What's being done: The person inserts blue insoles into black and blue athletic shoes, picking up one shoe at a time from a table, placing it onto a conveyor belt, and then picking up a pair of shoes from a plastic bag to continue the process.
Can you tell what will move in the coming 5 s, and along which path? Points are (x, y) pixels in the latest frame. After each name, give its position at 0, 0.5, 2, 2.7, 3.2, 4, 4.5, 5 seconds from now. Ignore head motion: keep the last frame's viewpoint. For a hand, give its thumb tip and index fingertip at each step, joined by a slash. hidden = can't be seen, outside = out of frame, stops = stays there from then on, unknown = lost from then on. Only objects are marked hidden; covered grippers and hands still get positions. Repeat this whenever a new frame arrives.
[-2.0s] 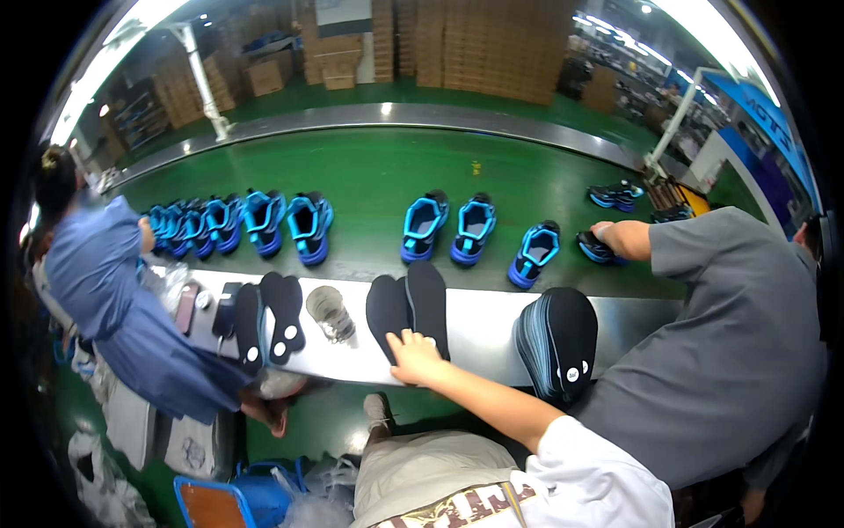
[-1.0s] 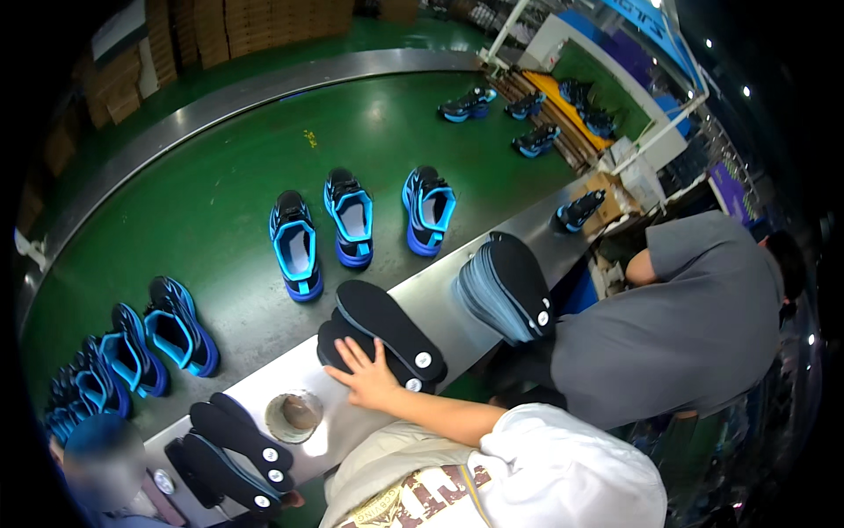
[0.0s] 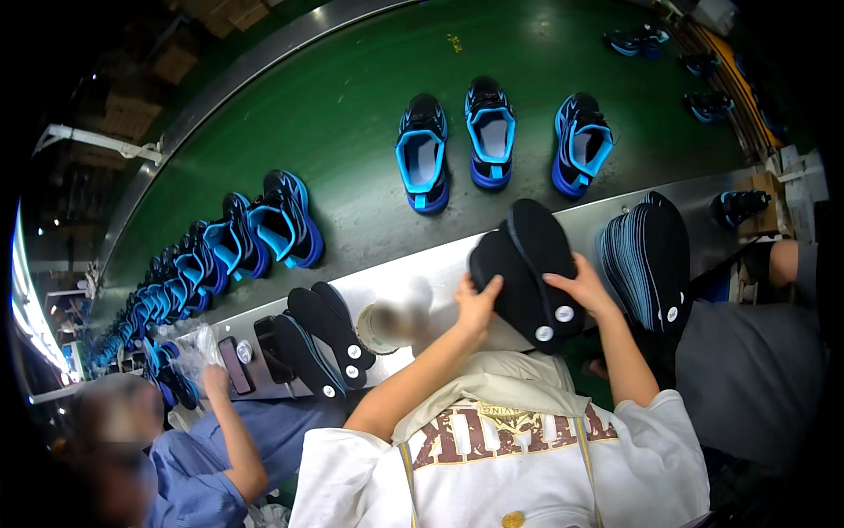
double stack of black insoles: (530, 275) (564, 268) (627, 241) stops
left hand: (500, 279)/(472, 273) (420, 161)/(408, 126) (413, 142)/(405, 139) (407, 146)/(409, 147) (402, 143)/(392, 137) (412, 166)/(402, 157) (386, 159)/(385, 157) (432, 179)/(421, 156)
right hand: (549, 277)/(562, 254) (558, 325)/(573, 295) (465, 200)/(469, 188) (451, 193)/(454, 187) (460, 201)/(463, 197) (482, 230)/(476, 214) (443, 201)/(429, 182) (413, 196)/(413, 188)

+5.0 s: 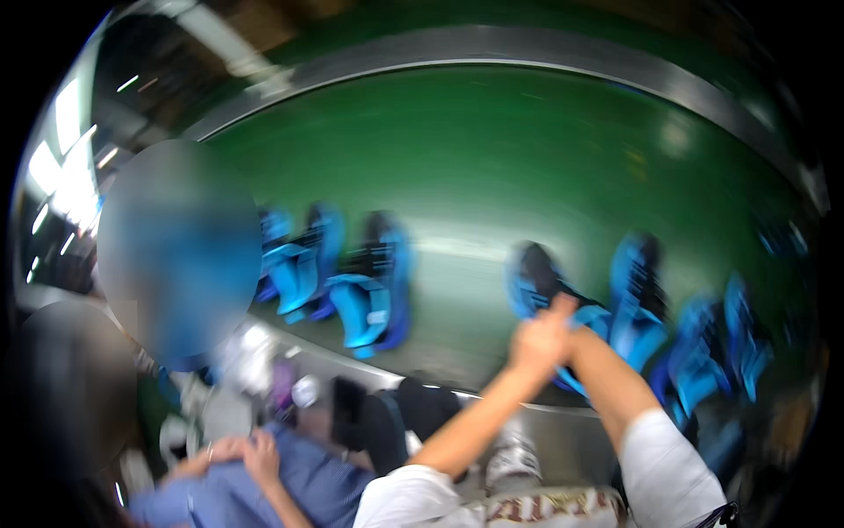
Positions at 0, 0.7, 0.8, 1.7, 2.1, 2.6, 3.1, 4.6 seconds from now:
black and blue athletic shoe: (551, 301) (560, 311) (554, 310) (533, 310) stops
black and blue athletic shoe: (638, 298) (638, 298) (638, 298) (642, 321) (641, 345) (638, 338) (637, 335) (647, 356)
black insole with blue underside: hidden hidden hidden (687, 473) (721, 442) (649, 352) (642, 348) (657, 388)
left hand: (561, 332)/(566, 302) (592, 300)/(582, 279) (582, 297)/(571, 281) (652, 307)/(665, 271) (655, 320)/(636, 311) (655, 317)/(638, 315) (653, 317)/(636, 326) (647, 364)/(649, 344)
right hand: (532, 330)/(533, 315) (577, 380)/(596, 366) (566, 382)/(584, 362) (666, 500)/(689, 485) (716, 454)/(714, 451) (641, 377)/(646, 369) (635, 373)/(635, 369) (641, 436)/(648, 432)

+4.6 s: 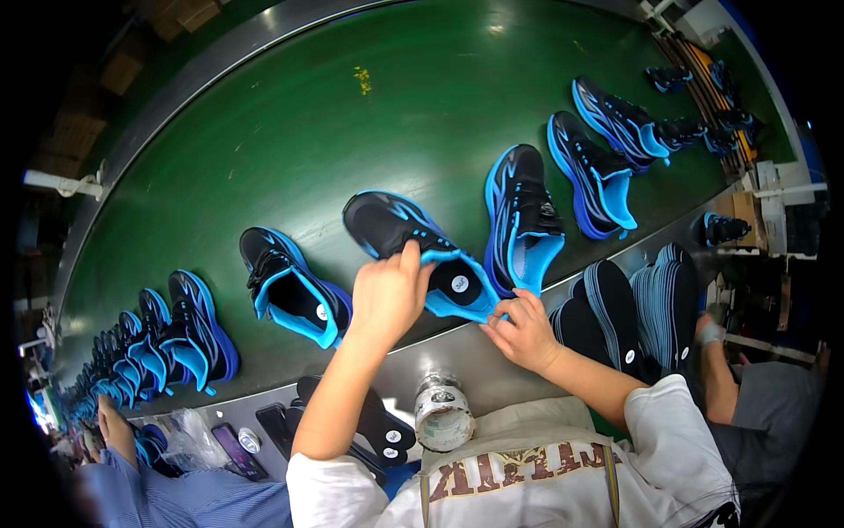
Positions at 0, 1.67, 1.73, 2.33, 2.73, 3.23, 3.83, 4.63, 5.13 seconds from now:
black and blue athletic shoe: (419, 257) (387, 256) stops
black and blue athletic shoe: (522, 220) (505, 196) (505, 196) (506, 206) (505, 207) (514, 202) (521, 213) stops
black and blue athletic shoe: (591, 174) (591, 174) (591, 174) (591, 174) (591, 174) (591, 174) (591, 174) (573, 180) (567, 182)
black insole with blue underside: (452, 281) (405, 273) (405, 273) (405, 273) (405, 273) (405, 273) hidden hidden hidden
black insole with blue underside: hidden (518, 202) (520, 202) (519, 205) (512, 212) (533, 220) (541, 226) stops
black insole with blue underside: hidden hidden hidden hidden hidden hidden hidden (675, 242) (560, 184)
left hand: (426, 264)/(412, 245) (502, 163)/(487, 185) (504, 167)/(487, 176) (508, 171)/(494, 193) (503, 173)/(493, 191) (514, 192)/(501, 168) (433, 176)/(431, 182) (594, 135)/(569, 145) (586, 152)/(566, 165)
right hand: (492, 327)/(496, 320) (524, 233)/(523, 225) (526, 237)/(526, 226) (524, 234)/(523, 232) (530, 242)/(525, 235) (544, 267)/(550, 261) (604, 293)/(610, 267) (695, 268)/(692, 262) (582, 202)/(582, 203)

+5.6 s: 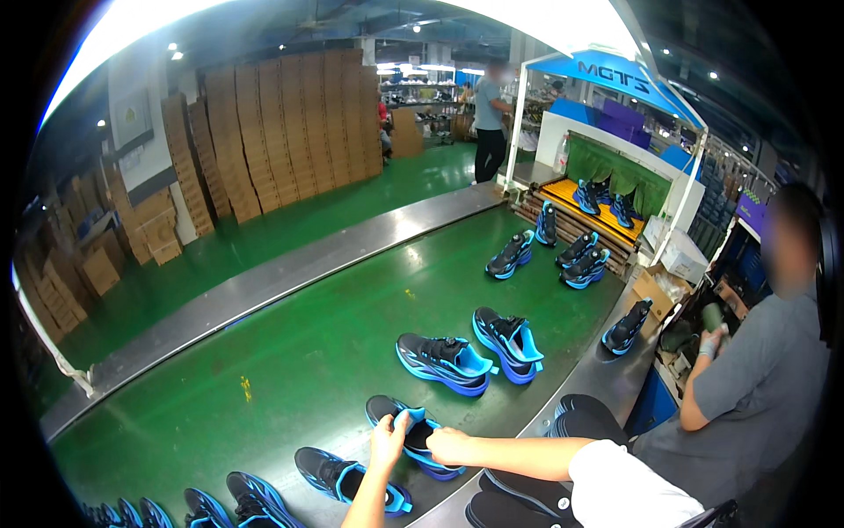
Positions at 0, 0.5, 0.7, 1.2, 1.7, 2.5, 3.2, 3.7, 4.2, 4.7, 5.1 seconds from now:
black and blue athletic shoe: (415, 437) (411, 441) (414, 439) (412, 437) (413, 444) (372, 438) stops
black and blue athletic shoe: (446, 364) (446, 364) (446, 364) (446, 364) (446, 364) (444, 364) (438, 401) (438, 407) (430, 397) (415, 395) (439, 404)
black insole with blue underside: (421, 437) (420, 441) (423, 441) (425, 445) (435, 459) (387, 451) stops
black insole with blue underside: hidden hidden hidden hidden hidden hidden (517, 397) (449, 400) (451, 401) stops
left hand: (407, 415)/(398, 427) (399, 419)/(396, 428) (397, 418)/(399, 427) (410, 429)/(397, 414) (411, 458)/(409, 455) (451, 362)/(432, 349) (418, 373)/(419, 395) (425, 381)/(428, 402) (434, 385)/(427, 391) (438, 390)/(421, 387) (445, 383)/(428, 385)
right hand: (437, 455)/(437, 451) (427, 457)/(431, 455) (435, 458)/(432, 455) (435, 474)/(454, 468) (463, 495)/(462, 485) (538, 524)/(536, 504) (539, 418)/(539, 412) (458, 413)/(458, 412) (459, 448)/(448, 435) (486, 416)/(475, 397) (478, 438)/(475, 417)

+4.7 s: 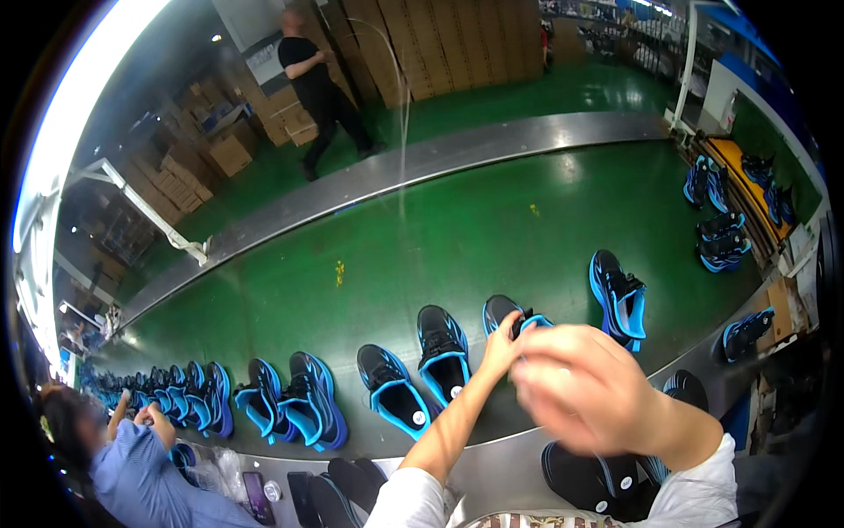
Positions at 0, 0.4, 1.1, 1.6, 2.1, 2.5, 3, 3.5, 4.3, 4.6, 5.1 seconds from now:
black and blue athletic shoe: (514, 321) (533, 340) (534, 346) (538, 351) (539, 349) (540, 356) (529, 344) (518, 338) stops
black and blue athletic shoe: (617, 298) (617, 298) (617, 298) (617, 298) (617, 298) (617, 298) (617, 298) (623, 304) (583, 337) (577, 335) (575, 336)
black insole with blue underside: (546, 348) (548, 350) (541, 348) (544, 355) (549, 365) (553, 373) (541, 355) (531, 354) stops
black insole with blue underside: hidden hidden hidden hidden hidden hidden hidden (641, 426) (592, 334) (590, 339) (584, 336)
left hand: (537, 326)/(524, 315) (547, 321)/(532, 316) (536, 317)/(536, 323) (532, 317)/(534, 326) (543, 336)/(533, 324) (539, 343)/(533, 338) (548, 302)/(545, 312) (630, 292)/(620, 270) (577, 311)/(561, 320) (578, 310)/(562, 322) (581, 311)/(569, 323)
right hand: (537, 400)/(532, 375) (551, 394)/(561, 370) (545, 365)/(546, 362) (551, 378)/(555, 376) (551, 393)/(568, 392) (571, 411)/(575, 399) (567, 404)/(569, 381) (642, 462)/(659, 436) (607, 355)/(606, 353) (600, 363)/(602, 347) (593, 354)/(593, 352)

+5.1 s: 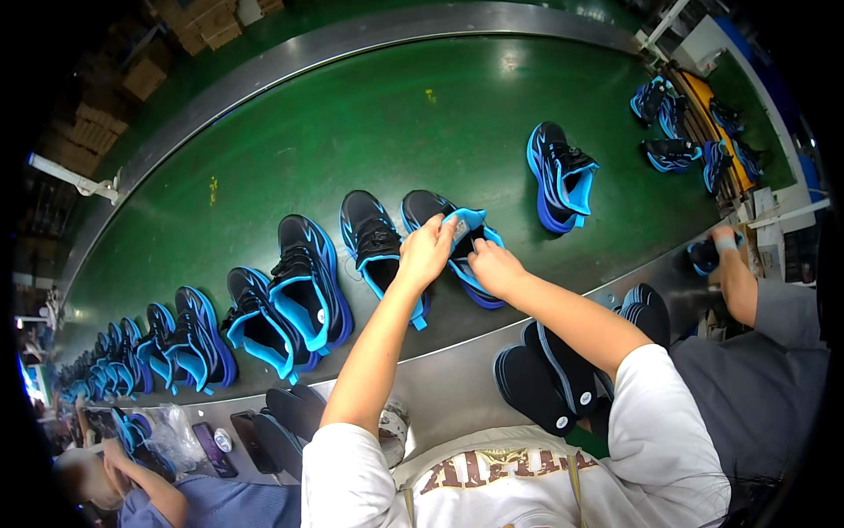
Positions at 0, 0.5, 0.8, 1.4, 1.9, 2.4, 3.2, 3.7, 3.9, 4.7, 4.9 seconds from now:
black and blue athletic shoe: (455, 247) (456, 247) (458, 248) (463, 257) (428, 226) stops
black and blue athletic shoe: (561, 177) (561, 177) (561, 177) (561, 177) (561, 177) (561, 177) (561, 177) (546, 204) stops
black insole with blue underside: (467, 247) (465, 251) (470, 258) (483, 271) (439, 241) stops
black insole with blue underside: hidden hidden hidden hidden hidden hidden (584, 373) (615, 228) (582, 215) (555, 214) (551, 210)
left hand: (454, 221)/(441, 233) (446, 220)/(433, 204) (451, 228)/(442, 218) (451, 253)/(450, 247) (409, 321)/(395, 330) (415, 431)/(403, 429) (444, 394)/(448, 380) (563, 191)/(549, 163) (549, 167)/(537, 167) (552, 182)/(534, 186) (551, 177)/(534, 182)
right hand: (478, 270)/(479, 267) (481, 275)/(482, 271) (484, 295)/(503, 290) (502, 317)/(505, 302) (562, 217)/(572, 201) (583, 301)/(588, 278) (601, 400)/(612, 373) (638, 263)/(639, 263) (605, 240)/(603, 239) (568, 243)/(567, 239) (551, 228)/(549, 226)

